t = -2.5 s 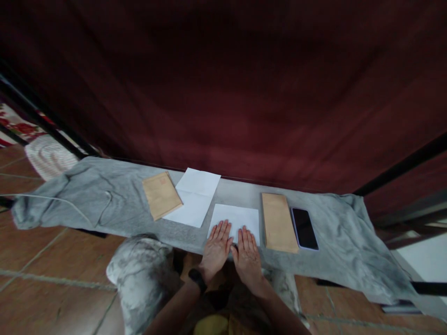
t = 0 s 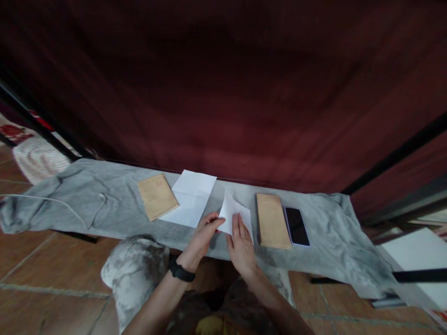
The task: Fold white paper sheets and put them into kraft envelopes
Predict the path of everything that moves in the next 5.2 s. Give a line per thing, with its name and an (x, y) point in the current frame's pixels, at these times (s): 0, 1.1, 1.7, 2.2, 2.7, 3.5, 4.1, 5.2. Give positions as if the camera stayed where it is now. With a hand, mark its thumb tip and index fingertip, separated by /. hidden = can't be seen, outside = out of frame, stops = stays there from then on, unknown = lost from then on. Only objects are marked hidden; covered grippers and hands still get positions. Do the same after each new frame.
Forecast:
folded white paper sheet: (234, 215) (231, 224) (231, 224) (230, 222) (231, 223) (231, 223) (233, 196) (226, 228)
right hand: (230, 234)/(236, 216) (238, 225)/(233, 219) (233, 226)/(240, 212) (239, 228)/(246, 215) (246, 223)/(251, 212) (250, 219)/(255, 215) (254, 200)/(250, 198) (242, 246)/(234, 246)

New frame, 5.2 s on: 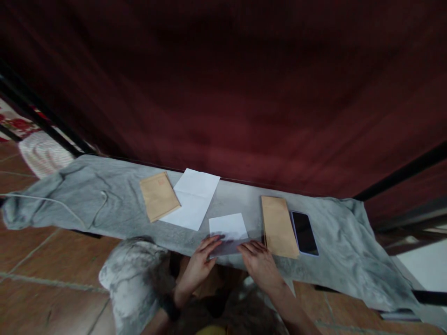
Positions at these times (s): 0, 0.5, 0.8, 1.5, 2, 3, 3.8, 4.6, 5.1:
folded white paper sheet: (228, 234) (233, 230) (232, 228) (232, 223) (232, 224) (232, 223) (233, 223) stops
left hand: (211, 255)/(222, 245) (214, 240)/(224, 239) (213, 241)/(219, 236) (216, 228)/(213, 216) (220, 229)/(222, 219) (246, 237)/(245, 221) (231, 225)/(227, 211) stops
right hand: (245, 255)/(237, 254) (257, 260)/(247, 245) (253, 248)/(245, 238) (245, 230)/(250, 222) (244, 229)/(247, 220) (243, 246)/(244, 229) (240, 240)/(244, 225) (241, 219)/(247, 207) (238, 232)/(244, 218)

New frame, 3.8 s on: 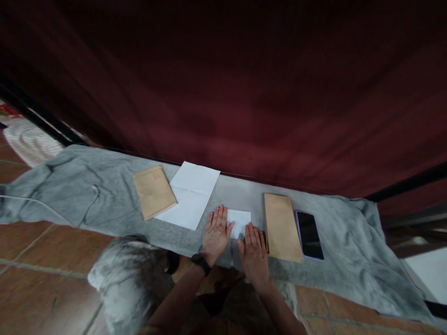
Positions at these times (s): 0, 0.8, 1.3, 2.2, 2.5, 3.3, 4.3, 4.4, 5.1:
left hand: (230, 225)/(227, 210) (230, 225)/(226, 210) (229, 225)/(226, 210) (235, 244)/(230, 223) (234, 250)/(231, 227) (240, 242)/(243, 226) (218, 217)/(219, 212) (219, 217)/(220, 213) (230, 221)/(227, 224)
right hand: (240, 242)/(245, 226) (241, 218)/(248, 206) (238, 233)/(246, 218) (240, 231)/(247, 216) (239, 237)/(244, 221) (240, 254)/(243, 236) (237, 252)/(244, 233) (237, 251)/(244, 233) (232, 248)/(238, 227)

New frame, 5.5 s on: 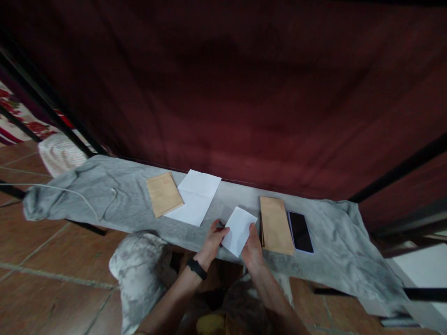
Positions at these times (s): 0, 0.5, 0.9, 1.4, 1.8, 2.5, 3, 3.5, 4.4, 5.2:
folded white paper sheet: (238, 232) (232, 227) stops
left hand: (228, 228)/(223, 221) (223, 215)/(231, 207) (234, 234)/(234, 222) (228, 236)/(233, 220) (228, 231)/(226, 216) (229, 226)/(226, 213) (225, 227)/(224, 214) (227, 224)/(221, 212) (231, 229)/(224, 215) (231, 240)/(235, 227)
right hand: (251, 223)/(241, 221) (242, 236)/(243, 237) (244, 232)/(244, 234) (232, 230)/(232, 221) (236, 230)/(242, 218) (238, 229)/(244, 218) (229, 228)/(236, 216) (235, 230)/(243, 218) (241, 233)/(247, 221) (235, 237)/(239, 224)

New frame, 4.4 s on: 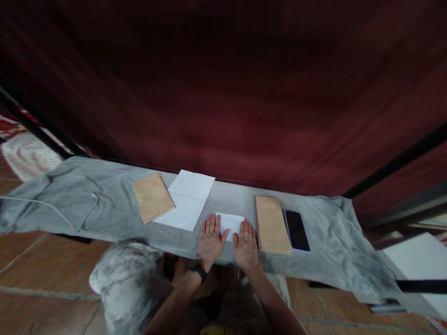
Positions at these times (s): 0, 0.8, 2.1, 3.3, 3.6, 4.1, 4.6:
left hand: (227, 231)/(219, 217) (227, 243)/(231, 230) (231, 229)/(229, 215) (226, 230)/(222, 216) (226, 229)/(221, 215) (223, 228)/(221, 215) (221, 229)/(215, 215)
right hand: (237, 236)/(243, 223) (231, 241)/(235, 226) (234, 241)/(241, 225) (234, 237)/(243, 221) (235, 237)/(244, 221) (226, 236)/(232, 222) (232, 238)/(241, 222)

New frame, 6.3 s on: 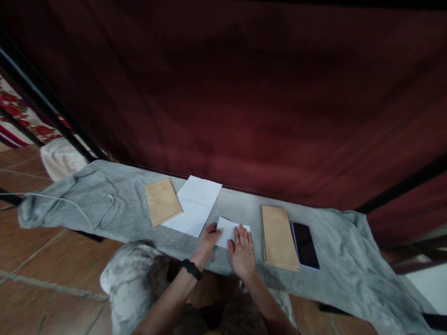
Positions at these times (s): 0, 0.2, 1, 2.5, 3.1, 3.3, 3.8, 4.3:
folded white paper sheet: (233, 234) (231, 225) (236, 236) stops

